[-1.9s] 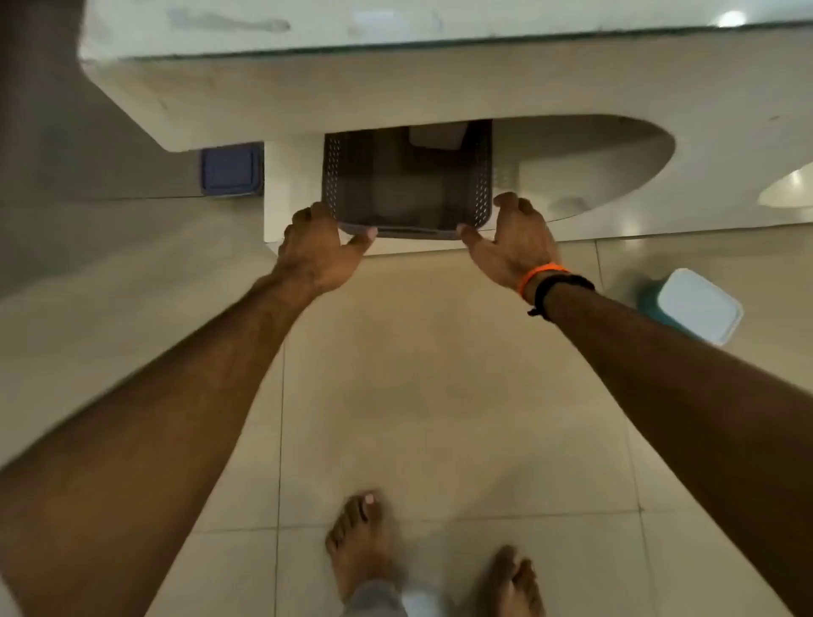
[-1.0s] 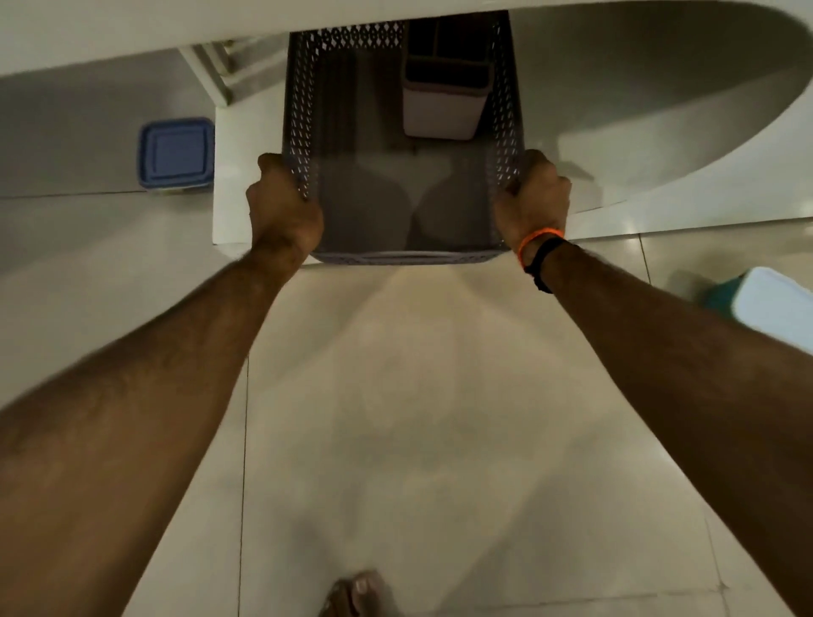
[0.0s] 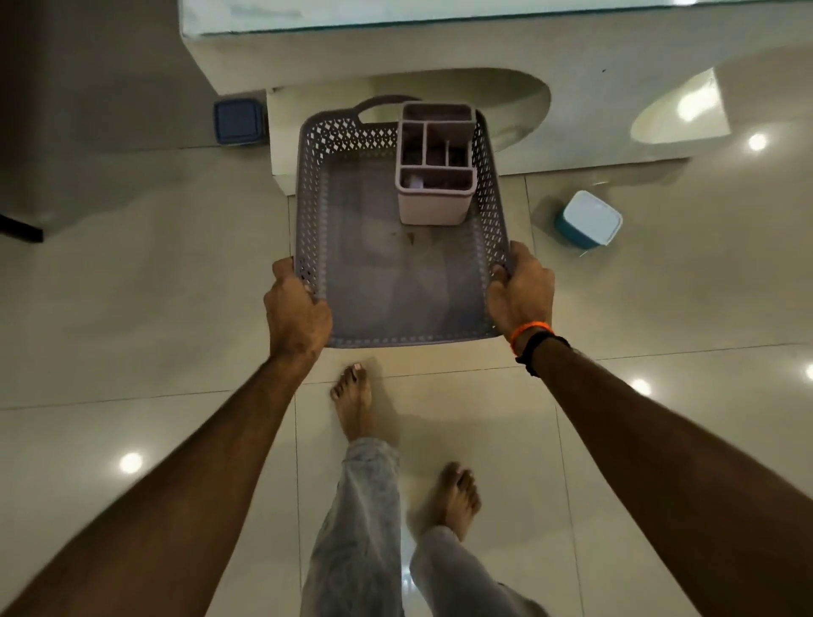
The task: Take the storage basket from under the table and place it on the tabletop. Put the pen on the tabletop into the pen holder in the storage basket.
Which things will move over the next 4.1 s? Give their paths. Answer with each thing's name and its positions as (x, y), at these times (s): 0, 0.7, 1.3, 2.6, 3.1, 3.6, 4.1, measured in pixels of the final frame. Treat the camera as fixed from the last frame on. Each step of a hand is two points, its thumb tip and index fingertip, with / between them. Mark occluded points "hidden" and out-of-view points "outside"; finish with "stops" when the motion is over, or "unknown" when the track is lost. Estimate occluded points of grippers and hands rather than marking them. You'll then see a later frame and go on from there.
gray perforated storage basket: (399, 229) (388, 16) outside outside outside outside outside
pink pen holder: (436, 163) outside outside outside outside outside outside
left hand: (313, 290)/(294, 265) (242, 148)/(202, 110) outside outside outside outside outside
right hand: (497, 260)/(499, 246) (577, 116)/(564, 99) outside outside outside outside outside

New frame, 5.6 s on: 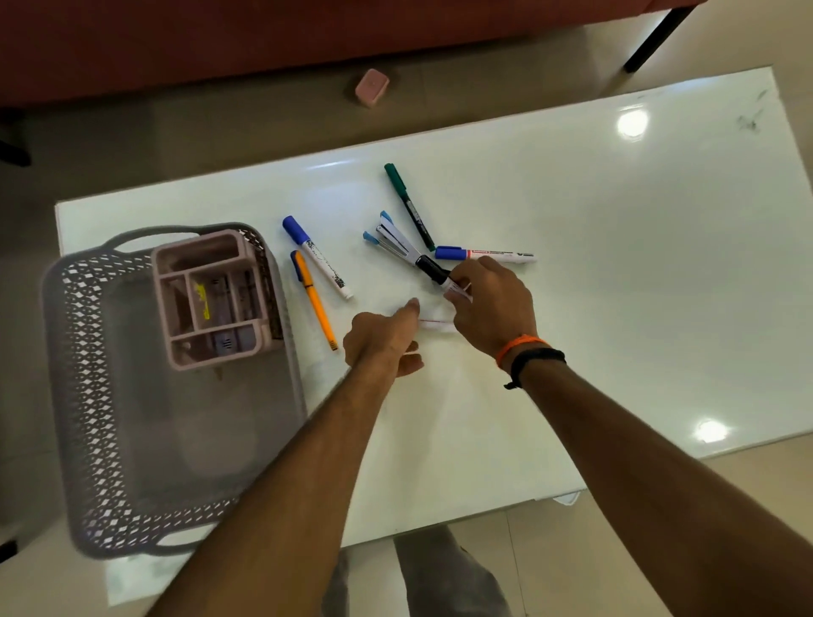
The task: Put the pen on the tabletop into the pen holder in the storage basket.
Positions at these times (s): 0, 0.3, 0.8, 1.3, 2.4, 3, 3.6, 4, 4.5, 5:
blue-capped white marker: (426, 324) (435, 329) (340, 291) (121, 242) (186, 236) (140, 255) stops
black-capped white marker: (447, 281) (460, 282) (390, 257) (190, 230) (215, 227) stops
black-capped white marker: (471, 289) (471, 289) (471, 289) (471, 289) (471, 289) (471, 289) (471, 289) (466, 281) (471, 291) (344, 244)
blue-capped white marker: (484, 254) (484, 254) (484, 254) (484, 254) (484, 254) (484, 254) (484, 254) (495, 245) (504, 246) (400, 240)
left hand: (415, 298)/(398, 326) (423, 308)/(415, 323) (346, 272)/(334, 271) (109, 219)/(96, 204) (203, 243)/(183, 230) (333, 258)/(308, 233) (437, 287)/(420, 281) (461, 268)/(423, 286) (469, 268)/(442, 274) (352, 243)/(338, 233)
right hand: (452, 292)/(453, 279) (464, 290)/(465, 280) (391, 275)/(397, 263) (182, 218)/(198, 150) (215, 238)/(227, 208) (346, 255)/(357, 230) (485, 266)/(485, 238) (504, 251)/(501, 241) (511, 254)/(510, 247) (390, 237)/(398, 175)

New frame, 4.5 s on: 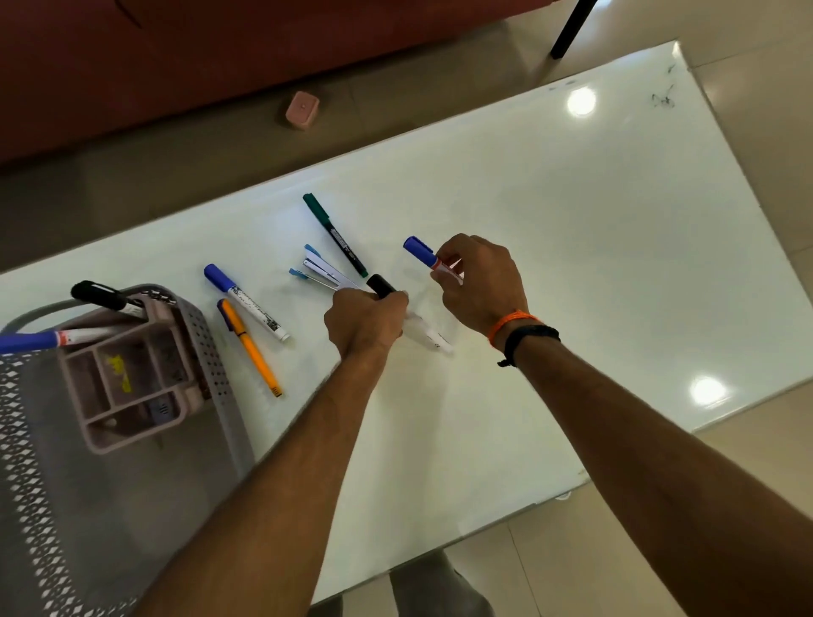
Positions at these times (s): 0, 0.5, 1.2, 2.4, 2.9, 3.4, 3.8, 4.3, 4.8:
black-capped white marker: (409, 313) (249, 295) outside (68, 338) (57, 330) stops
blue-capped white marker: (434, 262) (311, 280) outside (93, 306) stops
slim blue-capped marker with black print: (246, 302) (246, 302) (246, 302) (246, 302) (246, 302) (246, 302) (228, 275) (272, 268) (269, 263)
green pen: (335, 234) (335, 234) (335, 234) (335, 234) (335, 234) (335, 234) (335, 234) (322, 225) (313, 220)
left hand: (403, 290)/(379, 299) (259, 292)/(245, 283) outside (81, 350)/(18, 307) (131, 363)/(96, 355) (263, 320)/(247, 312) (266, 303)/(233, 299) (281, 286)/(272, 286) (280, 283)/(270, 283)
right hand: (441, 270)/(440, 262) (298, 280)/(294, 215) outside (70, 324)/(70, 266) (167, 335)/(180, 299) (328, 316)/(331, 292) (334, 302)/(329, 286) (329, 249)/(341, 230) (326, 238)/(331, 233)

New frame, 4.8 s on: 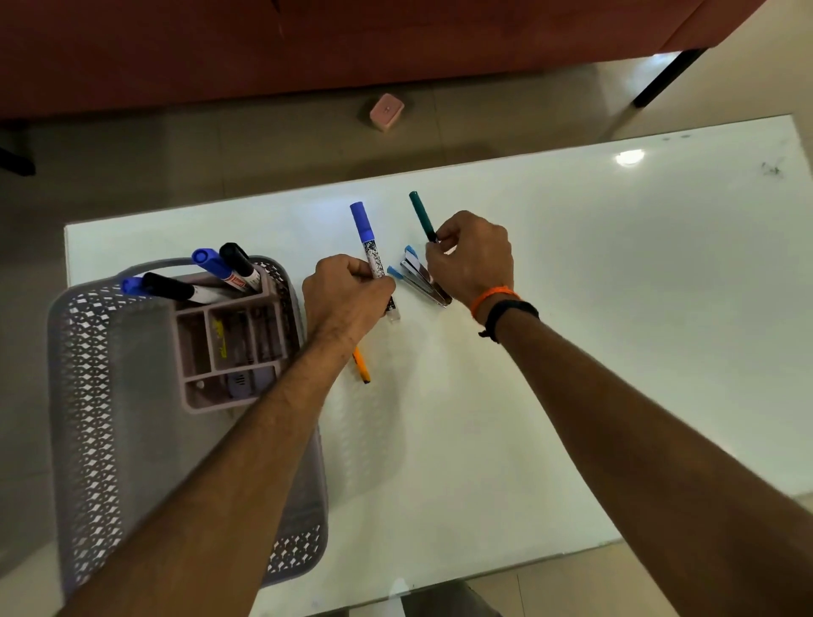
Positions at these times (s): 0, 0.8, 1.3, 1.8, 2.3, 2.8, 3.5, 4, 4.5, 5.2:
slim blue-capped marker with black print: (373, 257) (203, 298) (177, 348) (232, 382) (228, 386) (229, 387) (230, 386) (226, 389) (220, 391) (219, 394)
green pen: (427, 224) (279, 285) (223, 334) (258, 374) (263, 366) stops
orange pen: (361, 363) (361, 363) (361, 363) (361, 363) (361, 363) (336, 315) (350, 354) (280, 320) (247, 359) (258, 367)
left hand: (388, 279)/(380, 278) (197, 297)/(195, 291) (172, 358)/(161, 342) (236, 396)/(228, 385) (256, 405)/(232, 379) (252, 403)/(225, 374) (258, 400)/(232, 376) (258, 403)/(229, 382) (252, 405)/(226, 382) (243, 398)/(221, 375)
right hand: (436, 244)/(439, 240) (266, 276)/(282, 256) (205, 339)/(229, 316) (252, 391)/(261, 368) (315, 377)/(313, 352) (328, 343)/(350, 322) (339, 367)/(348, 342) (219, 343)/(235, 315) (210, 395)/(218, 363) (208, 381)/(209, 363)

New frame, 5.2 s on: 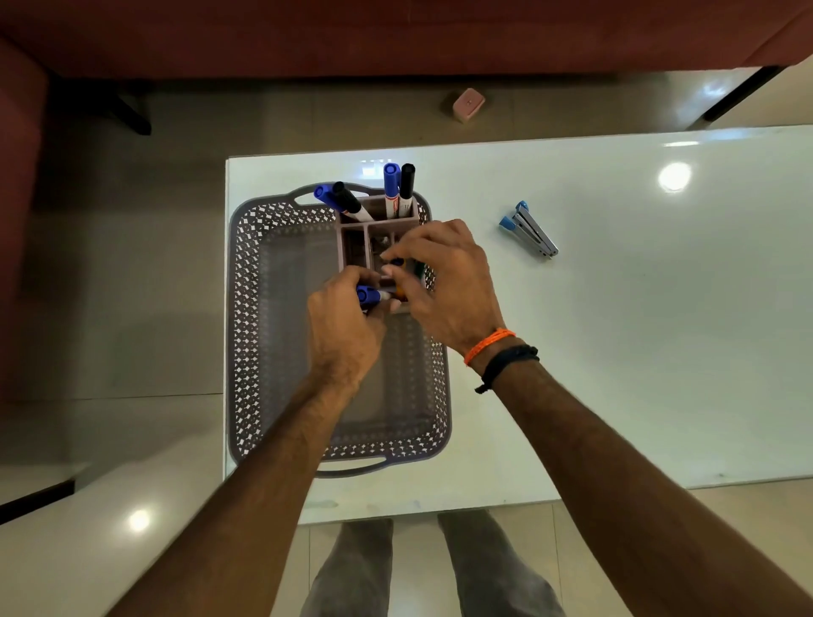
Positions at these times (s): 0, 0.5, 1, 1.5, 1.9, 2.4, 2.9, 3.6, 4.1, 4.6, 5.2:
slim blue-capped marker with black print: (372, 296) (371, 295) (346, 296) stops
orange pen: (399, 282) (412, 276) (391, 283) (372, 291) stops
blue and silver stapler: (528, 230) (528, 230) (528, 230) (528, 230) (524, 221) (536, 199) (415, 198) (370, 212) (355, 247) stops
left hand: (396, 300)/(379, 279) (400, 302)/(380, 282) (485, 255)/(445, 217) (506, 280)/(491, 257) (506, 276)/(490, 257) (505, 237)/(487, 210) (333, 248)/(322, 228) (331, 256)/(328, 240) (336, 256)/(336, 240) (336, 257)/(337, 244) (298, 272)/(289, 256)
right hand: (391, 268)/(390, 256) (408, 286)/(410, 250) (504, 247)/(517, 224) (543, 244)/(552, 218) (531, 238)/(538, 220) (522, 222)/(542, 189) (398, 220)/(419, 179) (367, 234)/(374, 191) (355, 264)/(354, 229) (366, 260)/(363, 229) (367, 271)/(375, 243)

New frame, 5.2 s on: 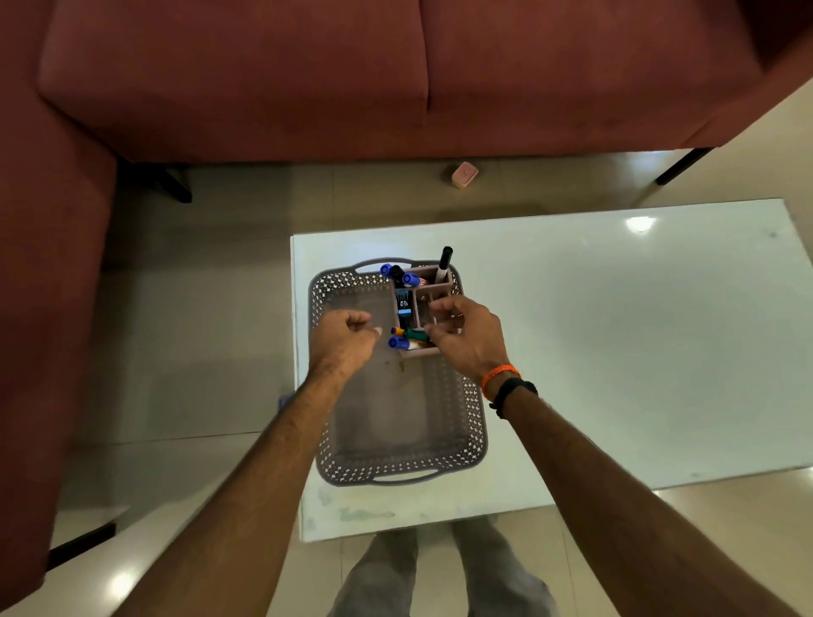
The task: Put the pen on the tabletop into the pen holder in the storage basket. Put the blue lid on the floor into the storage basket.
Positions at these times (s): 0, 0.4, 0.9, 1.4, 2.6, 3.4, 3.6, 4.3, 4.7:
square blue container lid: (285, 403) (285, 403) (285, 403) (285, 403) (276, 415) (177, 417) (240, 413) (359, 381) (358, 379)
left hand: (379, 328)/(368, 316) (333, 387)/(323, 371) (207, 505)/(198, 504) (167, 461)/(164, 452) (269, 422)/(263, 416) (166, 417)/(156, 414) (224, 412)/(214, 409) (332, 390)/(331, 378) (320, 387)/(314, 360)
right hand: (429, 326)/(433, 306) (416, 386)/(419, 360) (292, 501)/(306, 467) (202, 468)/(224, 441) (294, 415)/(307, 401) (233, 416)/(249, 393) (294, 410)/(308, 389) (395, 382)/(406, 370) (369, 419)/(356, 372)

